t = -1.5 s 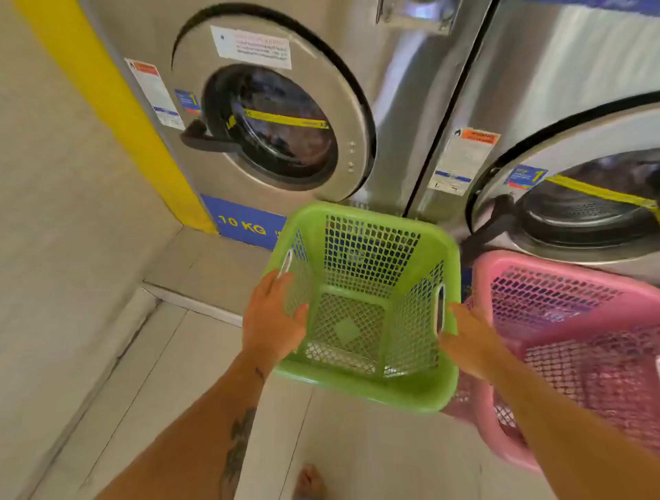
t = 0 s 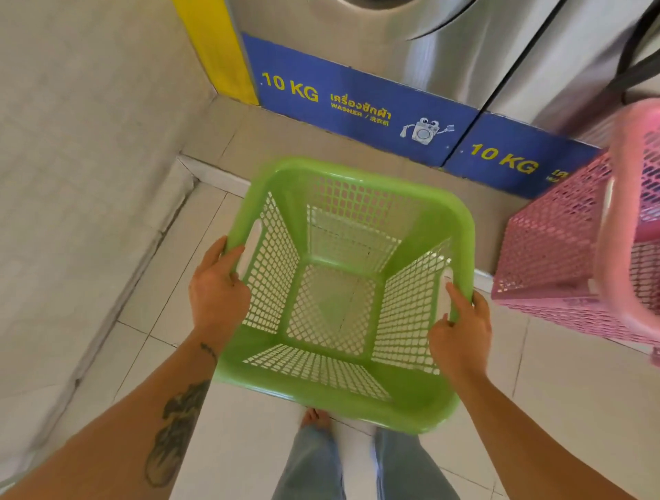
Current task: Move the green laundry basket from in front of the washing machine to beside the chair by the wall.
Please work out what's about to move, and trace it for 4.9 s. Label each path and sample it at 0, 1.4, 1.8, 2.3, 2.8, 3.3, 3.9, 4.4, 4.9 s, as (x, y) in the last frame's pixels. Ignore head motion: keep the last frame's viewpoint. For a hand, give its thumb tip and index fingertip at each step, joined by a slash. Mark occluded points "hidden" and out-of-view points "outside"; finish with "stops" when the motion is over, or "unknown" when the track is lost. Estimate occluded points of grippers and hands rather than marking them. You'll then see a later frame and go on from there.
green laundry basket: (343, 294) (280, 279) stops
pink laundry basket: (588, 237) (588, 237) (588, 244) (590, 253) (536, 307) (526, 382) (524, 371) (546, 376) (546, 376)
left hand: (229, 283)/(240, 247) (552, 276)/(560, 254) outside (604, 256)/(628, 210) (532, 340)/(549, 283) (470, 403)/(485, 354) (445, 380)/(461, 340) (573, 406)/(584, 376) outside
right hand: (446, 326)/(452, 281) outside outside outside outside outside (655, 454)/(651, 404) outside outside

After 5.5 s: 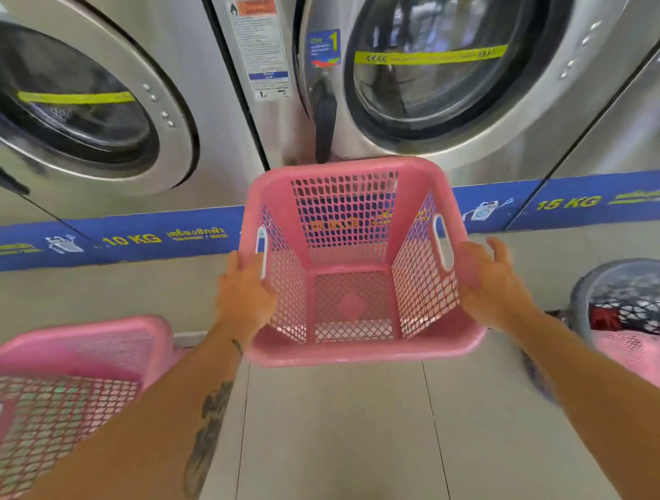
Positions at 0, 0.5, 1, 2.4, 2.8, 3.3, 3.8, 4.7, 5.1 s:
pink laundry basket: (361, 263) (354, 277) (323, 367) (339, 357) (339, 357) (339, 357) (339, 357) hidden hidden
left hand: (265, 282)/(260, 257) (228, 315)/(236, 283) (150, 437)/(166, 397) (170, 464)/(170, 426) outside outside outside outside outside
right hand: (470, 287)/(458, 253) (449, 303)/(437, 267) (407, 407)/(390, 361) (329, 418)/(327, 386) (111, 432)/(118, 400) outside outside outside outside

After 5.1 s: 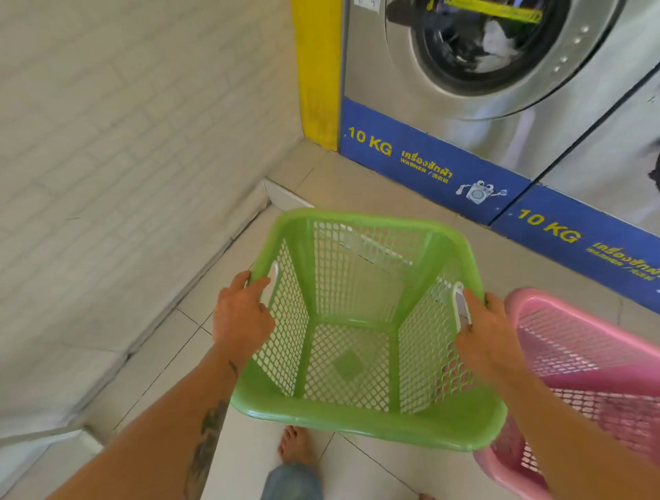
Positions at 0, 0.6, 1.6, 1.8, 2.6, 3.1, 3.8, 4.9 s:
green laundry basket: (366, 330) outside hidden hidden hidden hidden hidden hidden
left hand: (252, 313)/(263, 280) outside unknown
right hand: (470, 338)/(463, 293) (554, 472)/(483, 373) unknown

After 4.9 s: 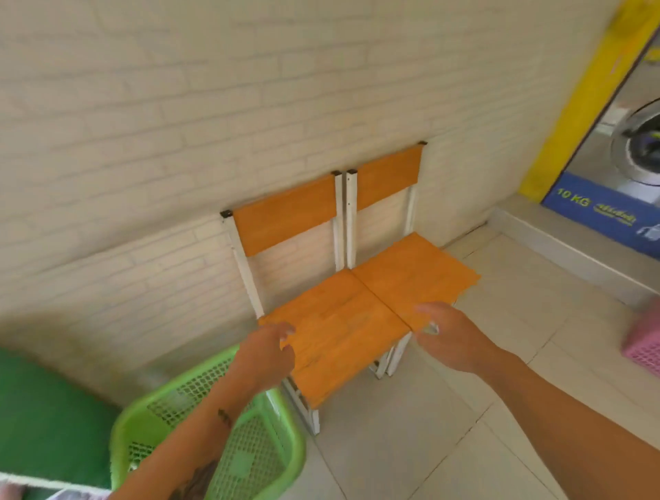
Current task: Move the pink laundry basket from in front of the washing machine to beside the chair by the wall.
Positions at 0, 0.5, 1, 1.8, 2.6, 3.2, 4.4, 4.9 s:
pink laundry basket: (646, 342) (646, 342) (646, 342) (646, 342) outside outside outside outside
left hand: (284, 345)/(297, 328) (589, 272)/(597, 264) outside outside outside outside outside outside
right hand: (417, 333)/(412, 309) outside outside outside outside outside outside outside/(642, 256)

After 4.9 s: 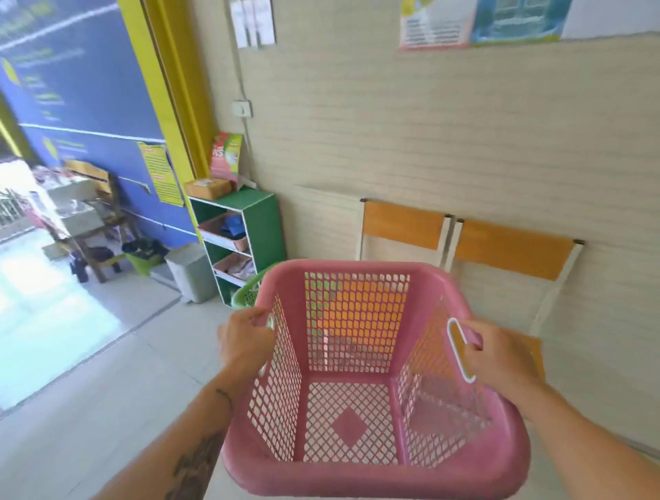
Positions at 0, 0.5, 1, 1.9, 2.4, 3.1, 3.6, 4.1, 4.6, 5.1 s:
pink laundry basket: (371, 381) (277, 268) (275, 238) (281, 282) (280, 293) (299, 285) stops
left hand: (258, 327)/(265, 304) (190, 240)/(189, 225) (214, 205)/(217, 194) (247, 247)/(258, 244) (251, 264)/(260, 266) (289, 245)/(299, 249) (360, 271)/(376, 280) (636, 454)/outside unknown
right hand: (463, 340)/(450, 314) (334, 229)/(326, 216) (318, 214)/(317, 203) (302, 270)/(313, 272) (296, 289)/(310, 286) (309, 274)/(325, 273) (379, 357)/(415, 356) outside unknown

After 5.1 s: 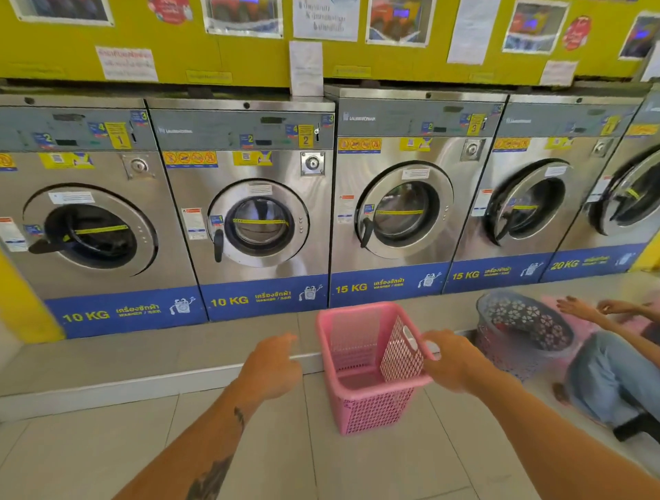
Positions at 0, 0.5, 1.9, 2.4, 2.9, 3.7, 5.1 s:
pink laundry basket: (371, 366) (371, 366) (364, 352) (326, 319) (304, 384) outside hidden
left hand: (293, 360)/(297, 335) (330, 284)/(326, 274) (323, 331)/(315, 318) (294, 309)/(286, 303) (340, 448)/(308, 443) unknown
right hand: (429, 365)/(420, 342) (417, 287)/(414, 276) (404, 304)/(390, 294) (361, 258)/(341, 249) (331, 284)/(302, 282) unknown

